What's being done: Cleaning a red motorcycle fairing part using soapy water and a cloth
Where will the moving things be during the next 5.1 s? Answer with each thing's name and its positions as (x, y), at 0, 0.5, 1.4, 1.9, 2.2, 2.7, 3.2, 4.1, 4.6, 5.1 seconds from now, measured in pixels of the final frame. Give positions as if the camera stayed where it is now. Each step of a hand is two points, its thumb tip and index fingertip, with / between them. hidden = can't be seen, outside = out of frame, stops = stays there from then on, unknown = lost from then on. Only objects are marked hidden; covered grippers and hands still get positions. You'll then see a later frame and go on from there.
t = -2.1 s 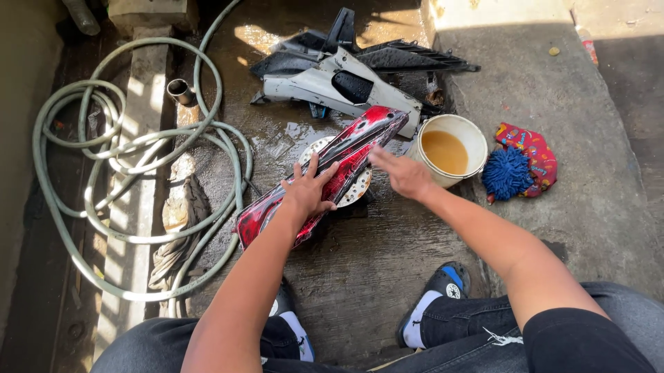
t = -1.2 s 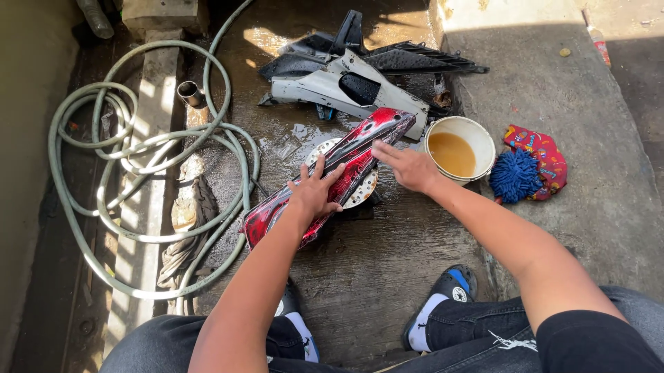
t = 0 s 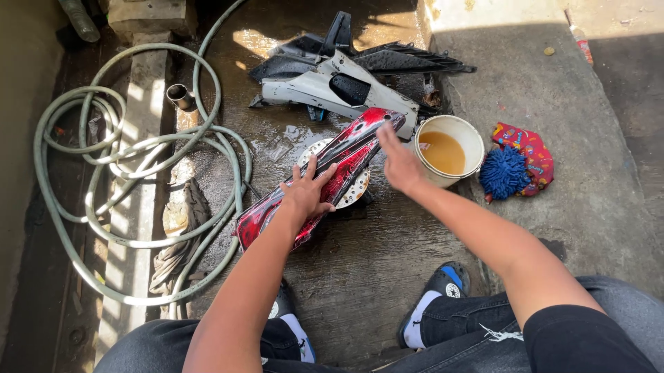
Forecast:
right hand: (394, 156)/(378, 127) (400, 152)/(388, 119) (394, 161)/(376, 133) (390, 170)/(365, 149) (388, 172)/(361, 154) (393, 161)/(375, 135) (396, 160)/(368, 141) (374, 148)/(377, 133) (376, 145)/(368, 143) (397, 154)/(367, 140)

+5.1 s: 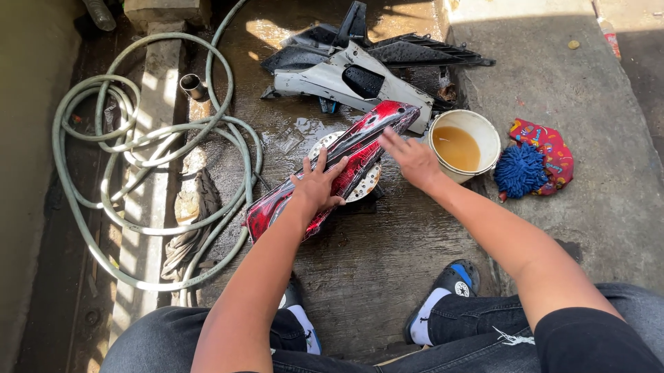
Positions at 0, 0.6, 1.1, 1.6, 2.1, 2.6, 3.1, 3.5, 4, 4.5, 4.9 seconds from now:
small red-brown sandpaper piece: hidden hidden hidden hidden (357, 144) (351, 154) (356, 153) (351, 153) (352, 156) (358, 154) (363, 157)
left hand: (345, 201)/(346, 156) (344, 201)/(346, 156) (344, 201)/(346, 156) (345, 200)/(345, 155) (352, 174)/(340, 151) (357, 154)/(348, 163) (352, 158)/(352, 154) (357, 153)/(347, 157) (339, 151)/(343, 153) (367, 163)/(358, 148) (357, 154)/(358, 153)
right hand: (410, 152)/(380, 136) (382, 163)/(366, 152) (410, 150)/(384, 131) (380, 166)/(359, 157) (360, 152)/(363, 136) (358, 159)/(358, 148) (368, 145)/(358, 150) (347, 176)/(351, 153) (362, 176)/(353, 149) (362, 162)/(359, 156) (371, 150)/(362, 151)

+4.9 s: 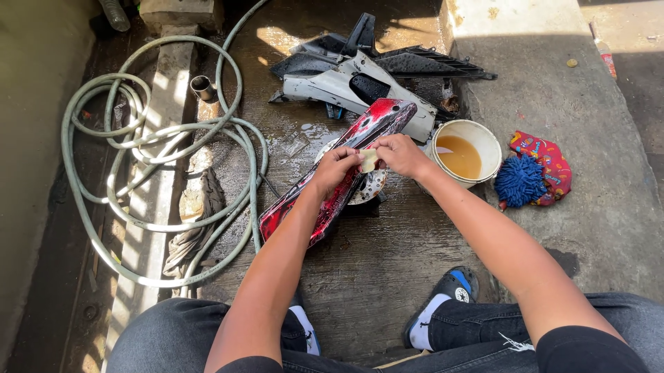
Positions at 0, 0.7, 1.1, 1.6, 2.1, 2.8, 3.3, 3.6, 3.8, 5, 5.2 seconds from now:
left hand: (361, 156)/(362, 156) (355, 154)/(352, 151) (356, 153)/(350, 155) (359, 154)/(358, 144) (355, 157)/(349, 166) (358, 161)/(351, 166) (358, 187)/(338, 152) (333, 229)/(324, 167) (338, 226)/(336, 164) (336, 190)/(333, 164) (335, 194)/(333, 165)
right hand: (375, 153)/(366, 154) (369, 153)/(371, 150) (363, 143)/(353, 139) (364, 148)/(371, 140) (361, 157)/(362, 154) (368, 176)/(357, 149) (374, 163)/(360, 149) (380, 150)/(370, 138) (391, 152)/(383, 139) (379, 157)/(370, 145) (377, 156)/(370, 145)

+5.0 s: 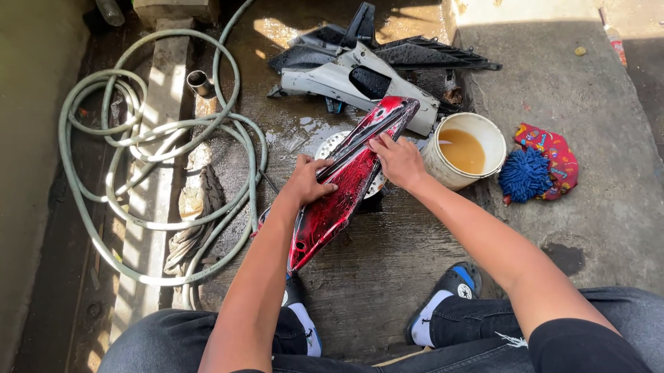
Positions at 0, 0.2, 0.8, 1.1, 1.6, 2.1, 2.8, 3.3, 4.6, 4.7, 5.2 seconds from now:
red motorcycle fairing panel: (340, 178) (342, 178) (348, 169) (349, 168) (348, 169) (349, 171) stops
left hand: (335, 188)/(332, 161) (334, 192)/(332, 162) (346, 184)/(339, 155) (346, 206)/(341, 155) (336, 196)/(339, 159) (336, 198)/(340, 158) (335, 197)/(339, 158) (335, 198)/(338, 160) (337, 194)/(340, 159) (336, 190)/(339, 159) (329, 175)/(342, 160)
right hand: (379, 154)/(370, 142) (377, 152)/(369, 141) (385, 149)/(376, 138) (366, 175)/(356, 163) (363, 166)/(354, 157) (362, 174)/(353, 166) (366, 179)/(357, 169) (373, 179)/(362, 171) (364, 205)/(342, 201) (361, 198)/(343, 193) (343, 215)/(324, 211)

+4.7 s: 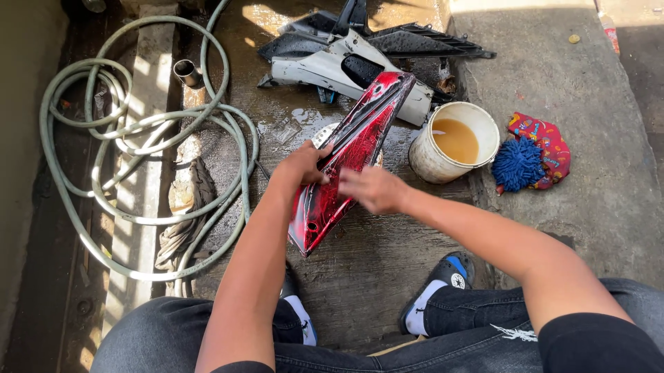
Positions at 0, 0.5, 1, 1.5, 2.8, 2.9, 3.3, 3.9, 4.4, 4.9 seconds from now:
left hand: (329, 181)/(332, 149) (322, 166)/(334, 150) (323, 167)/(336, 149) (323, 166)/(335, 149) (334, 181)/(334, 150) stops
right hand: (354, 189)/(335, 184) (336, 206)/(316, 203) (336, 191)/(320, 185) (338, 193)/(317, 190) (349, 181)/(339, 174) (354, 161)/(342, 154) (349, 169)/(339, 163) (349, 171)/(338, 169) (363, 164)/(349, 160) (372, 173)/(361, 168)

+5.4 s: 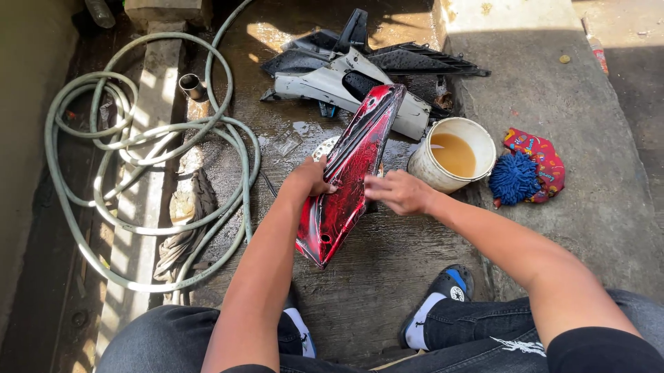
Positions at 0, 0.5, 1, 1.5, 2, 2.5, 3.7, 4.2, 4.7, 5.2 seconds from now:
small red-brown sandpaper piece: hidden hidden hidden hidden hidden hidden hidden hidden (345, 161) (332, 143)
left hand: (337, 191)/(323, 158) (338, 189)/(323, 158) (338, 191)/(324, 158) (339, 190)/(323, 158) (338, 190)/(324, 158) (338, 191)/(324, 159) (336, 190)/(321, 157) (337, 191)/(322, 158) (334, 168)/(340, 154) (327, 158)/(323, 151)
right hand: (380, 194)/(362, 191) (369, 189)/(351, 186) (355, 185)/(342, 180) (346, 169)/(335, 166) (355, 158)/(347, 154) (342, 181)/(331, 179) (367, 206)/(350, 206) (395, 131)/(382, 127) (337, 173)/(334, 161) (460, 150)/(458, 155)

